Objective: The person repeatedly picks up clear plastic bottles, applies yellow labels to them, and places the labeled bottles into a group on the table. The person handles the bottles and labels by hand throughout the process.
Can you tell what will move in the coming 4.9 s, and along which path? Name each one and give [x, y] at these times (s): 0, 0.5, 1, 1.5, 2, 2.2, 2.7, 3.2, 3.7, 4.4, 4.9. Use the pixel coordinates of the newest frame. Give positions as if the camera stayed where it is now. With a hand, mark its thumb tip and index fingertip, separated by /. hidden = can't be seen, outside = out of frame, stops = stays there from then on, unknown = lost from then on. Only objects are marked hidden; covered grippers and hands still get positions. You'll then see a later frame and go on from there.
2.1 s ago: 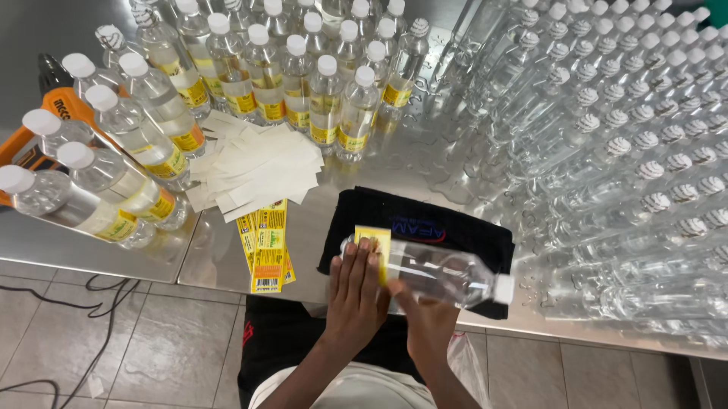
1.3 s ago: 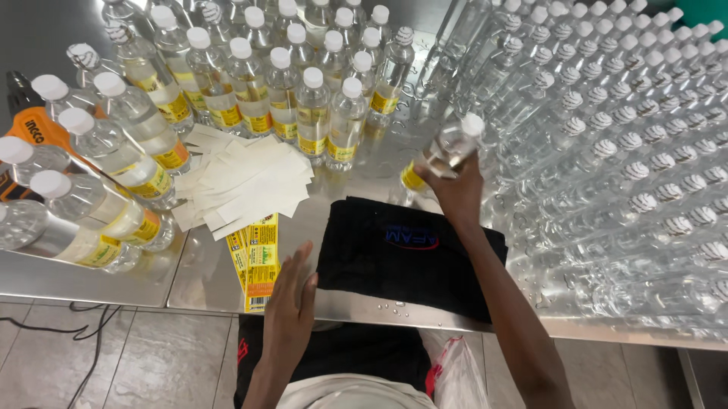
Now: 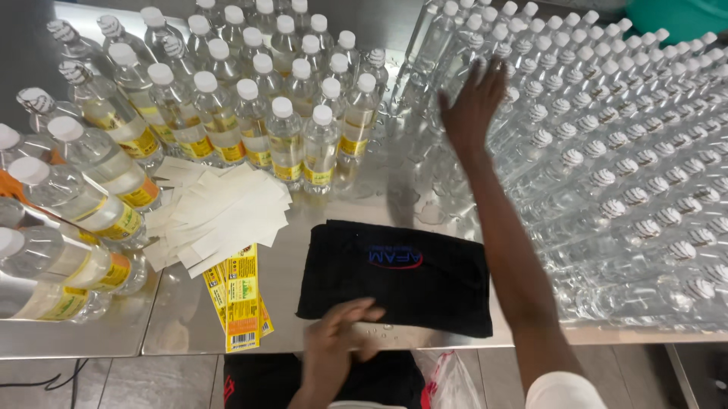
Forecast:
clear plastic bottle with striped cap: hidden [453, 144] [408, 266] [386, 276] stops
yellow label: [241, 299] [241, 299] [242, 304] [297, 312] [335, 338] [329, 342] [303, 341] [319, 343] [340, 361] [341, 349] [345, 271]
left hand: [357, 316]/[368, 301] [263, 342]/[253, 324] [242, 366]/[251, 352] [254, 337]/[241, 321] [305, 335]/[306, 320] [318, 337]/[317, 322] [271, 322]/[256, 304] [317, 335]/[302, 314] [334, 348]/[347, 324] [331, 327]/[341, 312] [271, 274]/[283, 273]
right hand: [434, 93]/[475, 60] [434, 125]/[476, 100] [395, 229]/[404, 208] [346, 286]/[352, 246] [314, 343]/[313, 316] [326, 331]/[320, 319] [364, 337]/[351, 335] [351, 324]/[347, 328] [350, 347]/[342, 346] [343, 329]/[338, 332] [375, 307]/[368, 300]

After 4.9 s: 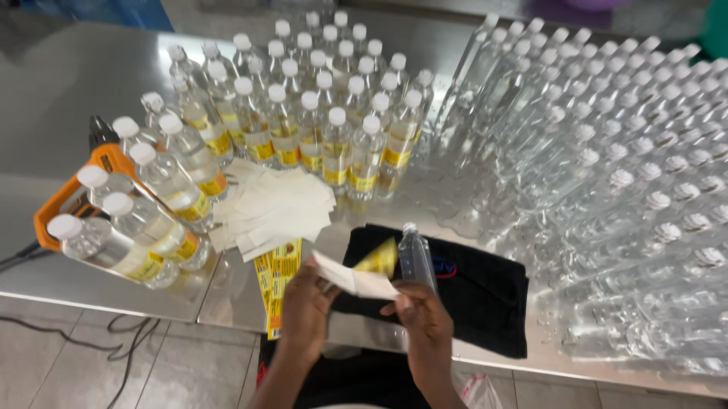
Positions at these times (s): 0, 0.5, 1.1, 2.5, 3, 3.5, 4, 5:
clear plastic bottle with striped cap: [417, 268] [417, 268] [417, 268] [417, 268] [417, 268] [417, 268] [415, 269] [397, 316]
yellow label: [379, 266] [489, 237] [382, 286] [424, 303] [422, 304] [422, 304] [417, 300] [420, 350]
white label backing paper: [339, 274] [255, 202] [288, 225] stops
left hand: [312, 262]/[323, 263] [230, 199]/[227, 201] [375, 280]/[383, 280] [401, 304]/[399, 305] [401, 306]/[396, 309] [415, 312]/[400, 309] [406, 311]/[394, 301] [407, 338]/[375, 278]
right hand: [404, 299]/[398, 293] [519, 255]/[517, 242] [448, 322]/[429, 314] [458, 295]/[453, 298] [455, 297]/[453, 300] [438, 307]/[456, 299] [428, 314]/[471, 285] [405, 365]/[420, 289]

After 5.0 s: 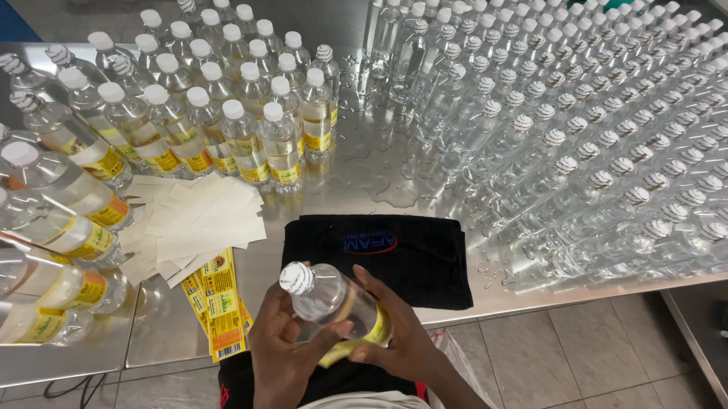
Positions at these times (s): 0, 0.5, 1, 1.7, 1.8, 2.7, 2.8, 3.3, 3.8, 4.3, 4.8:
clear plastic bottle with striped cap: [336, 307] [362, 299] [400, 261] [358, 348] [358, 348] [314, 138] stops
clear plastic bottle with striped cap: hidden hidden hidden hidden hidden hidden hidden hidden [422, 110] [367, 257] [355, 259]
yellow label: [366, 333] [354, 346] [353, 263] [346, 299] [349, 302] [312, 160] stops
yellow label: [223, 303] [223, 303] [223, 303] [223, 303] [223, 303] [223, 303] [223, 303] [223, 303] [223, 303] [222, 307] [275, 287]
left hand: [350, 325]/[310, 272] [373, 320]/[349, 249] [378, 318]/[352, 286] [359, 318]/[343, 306] [360, 315]/[345, 309] [249, 332]/[231, 315] [244, 332]/[227, 316] [270, 345]/[228, 320] [252, 353]/[226, 320] [228, 363]/[232, 346] [234, 323]/[226, 311]
right hand: [351, 352]/[356, 272] [362, 327]/[365, 270] [385, 275]/[410, 246] [341, 374]/[379, 346] [353, 366]/[377, 351] [302, 146]/[330, 114] [306, 150]/[334, 108] [403, 63]/[422, 18] [393, 106]/[438, 65] [345, 226]/[356, 194] [295, 306]/[289, 280]

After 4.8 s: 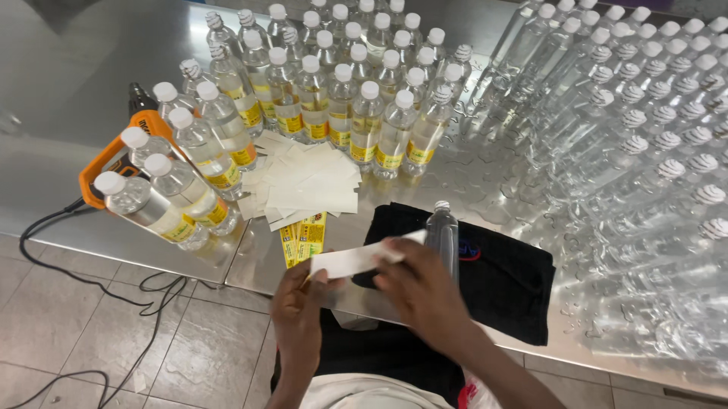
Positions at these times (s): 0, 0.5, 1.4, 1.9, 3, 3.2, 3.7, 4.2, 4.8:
yellow label: [364, 257] [388, 296] [369, 287] [397, 300] [395, 305] [399, 287] [504, 236] [416, 281] [425, 292]
white label backing paper: hidden hidden hidden hidden hidden [367, 278] [316, 184] [314, 198] [314, 198]
left hand: [323, 276]/[317, 263] [362, 289]/[364, 278] [351, 273]/[333, 252] [383, 286]/[372, 264] [377, 304]/[400, 300] [352, 266]/[361, 281] [274, 175]/[279, 175] [375, 255]/[412, 263] [402, 276]/[402, 270]
right hand: [380, 278]/[382, 253] [371, 293]/[367, 274] [432, 299]/[430, 288] [422, 283]/[415, 288] [396, 315]/[390, 311] [416, 296]/[409, 298] [554, 251]/[546, 239] [441, 321]/[424, 326] [480, 337]/[468, 327]

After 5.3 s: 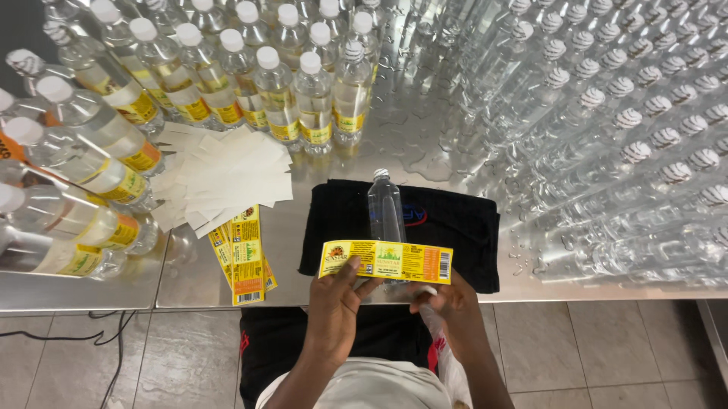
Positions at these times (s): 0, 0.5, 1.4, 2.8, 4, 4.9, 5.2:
clear plastic bottle with striped cap: [387, 227] [387, 227] [387, 227] [387, 227] [390, 227] [349, 235] [373, 262]
yellow label: [387, 261] [394, 253] [394, 257] [393, 260] [394, 264] [383, 274] [403, 302]
left hand: [355, 260]/[359, 255] [365, 251]/[361, 253] [368, 249]/[366, 245] [378, 257]/[366, 246] [380, 259]/[368, 248] [350, 245]/[329, 205] [372, 281]/[349, 219]
right hand: [434, 295]/[417, 269] [424, 250]/[419, 247] [420, 250]/[417, 249] [412, 257]/[416, 252] [399, 269]/[418, 254] [405, 292]/[447, 237] [383, 314]/[414, 242]

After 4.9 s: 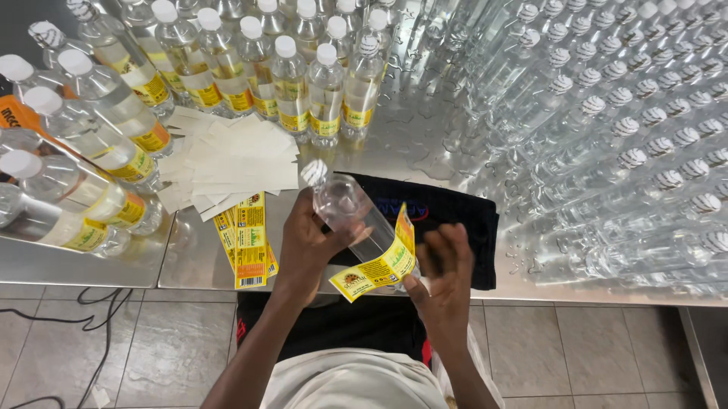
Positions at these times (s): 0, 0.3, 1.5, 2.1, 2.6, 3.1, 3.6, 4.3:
clear plastic bottle with striped cap: [358, 223] [380, 250] [406, 309] [422, 281] [387, 117] [364, 90] stops
yellow label: [387, 264] [405, 292] [371, 263] [380, 268] [372, 142] [356, 117] stops
left hand: [362, 229]/[342, 191] [382, 264]/[361, 205] [376, 274]/[360, 249] [392, 280]/[385, 239] [287, 270]/[276, 244] [261, 275]/[254, 256] [246, 282]/[235, 264] [266, 294]/[263, 262]
right hand: [410, 279]/[452, 229] [389, 298]/[421, 231] [373, 317]/[431, 277] [394, 304]/[419, 254] [367, 129]/[400, 101] [344, 106]/[400, 58] outside [415, 11]/outside

